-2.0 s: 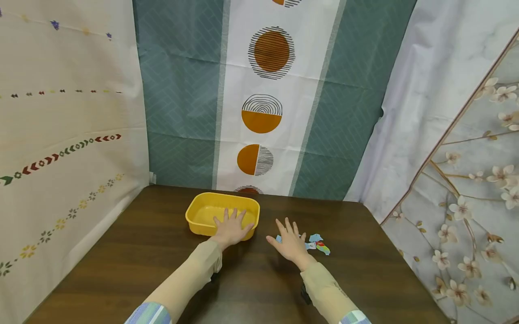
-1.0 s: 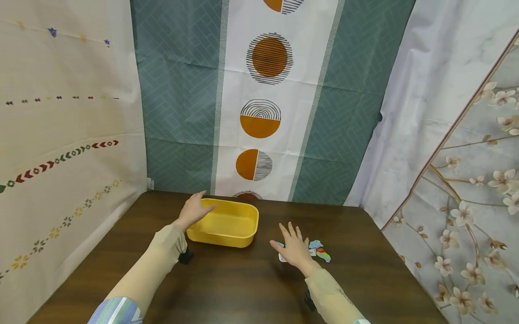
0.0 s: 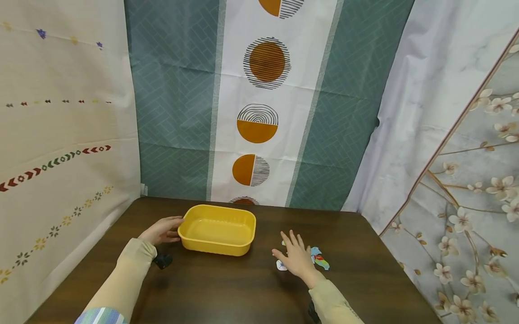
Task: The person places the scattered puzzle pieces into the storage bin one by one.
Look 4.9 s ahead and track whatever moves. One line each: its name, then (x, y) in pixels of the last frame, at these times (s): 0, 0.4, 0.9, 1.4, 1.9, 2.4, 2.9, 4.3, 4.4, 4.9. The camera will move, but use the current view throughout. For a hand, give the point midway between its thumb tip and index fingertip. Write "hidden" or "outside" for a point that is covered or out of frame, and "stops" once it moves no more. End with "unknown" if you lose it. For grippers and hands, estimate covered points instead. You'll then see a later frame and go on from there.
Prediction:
red, green and blue puzzle piece: (321, 262) (321, 262) (321, 262) (321, 262) (321, 258) (319, 258) (315, 242) (215, 222) (213, 223) (208, 225)
left hand: (179, 220) (180, 223) (180, 228) (182, 231) (181, 233) (182, 232) (182, 233) (191, 238) stops
right hand: (274, 242) (278, 242) (305, 240) (322, 256) (321, 263) (322, 267) (316, 248) (217, 228) (215, 229) (212, 230)

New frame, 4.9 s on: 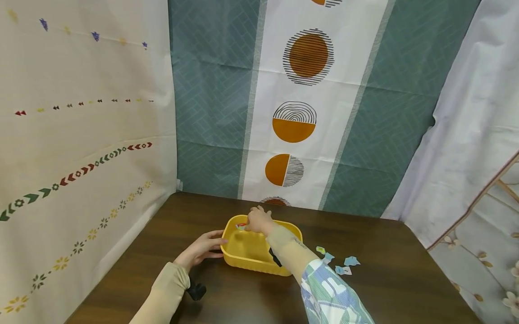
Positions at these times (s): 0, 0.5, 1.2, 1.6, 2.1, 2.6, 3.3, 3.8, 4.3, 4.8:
right hand: (244, 230) (243, 234) (242, 236) (241, 229) (256, 214) (290, 213) (341, 241) (350, 256) (347, 259) (348, 261)

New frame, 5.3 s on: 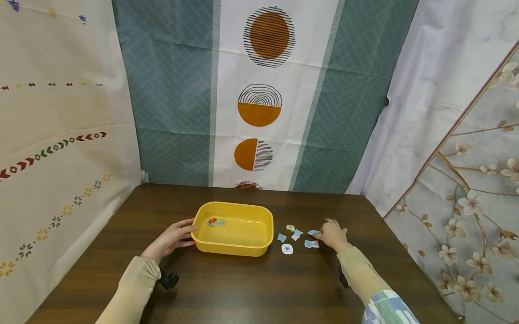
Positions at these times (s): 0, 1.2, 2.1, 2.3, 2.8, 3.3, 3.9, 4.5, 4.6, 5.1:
light blue puzzle piece: (314, 232) (260, 209) (235, 218) (233, 218) (232, 215) (232, 220) (231, 221) stops
right hand: (315, 237) (261, 212) (236, 223) (234, 223) (233, 219) (233, 223) (231, 225) (231, 221) (231, 219) (237, 206)

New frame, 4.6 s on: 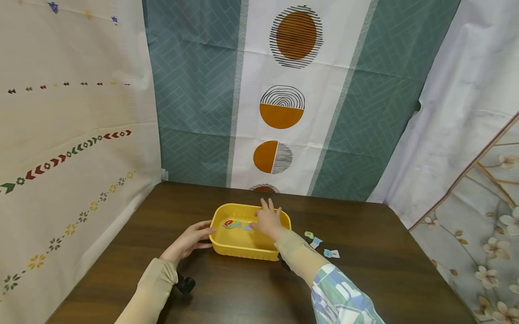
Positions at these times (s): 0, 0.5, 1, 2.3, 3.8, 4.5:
blue and white puzzle piece: (315, 242) (315, 242) (315, 242) (315, 242) (317, 232) (304, 212)
right hand: (249, 222) (256, 209) (283, 205) (316, 241) (315, 235) (302, 214)

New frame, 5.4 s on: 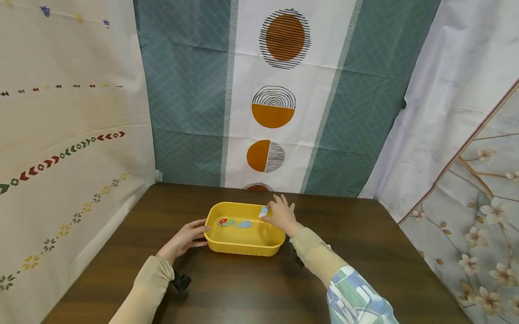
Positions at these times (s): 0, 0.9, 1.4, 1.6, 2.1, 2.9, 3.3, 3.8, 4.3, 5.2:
blue and white puzzle piece: (264, 212) (259, 223) stops
right hand: (261, 214) (256, 225) (257, 226) (257, 226) (256, 223) (282, 210) (293, 219) (295, 234) (300, 233) (303, 235)

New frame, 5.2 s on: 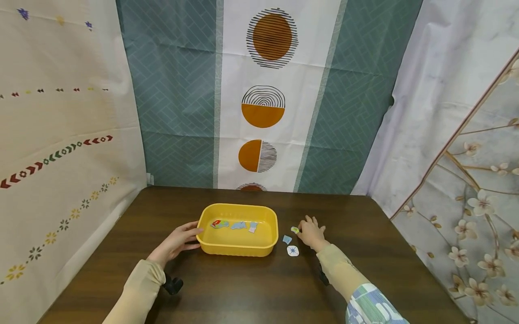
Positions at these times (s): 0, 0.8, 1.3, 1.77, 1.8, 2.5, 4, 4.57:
small yellow-green puzzle piece: (295, 229) (295, 221) (279, 209) (267, 211) (266, 212) (261, 225) (262, 229) (262, 229)
right hand: (296, 233) (296, 225) (281, 213) (268, 215) (267, 216) (261, 229) (259, 220) (261, 211)

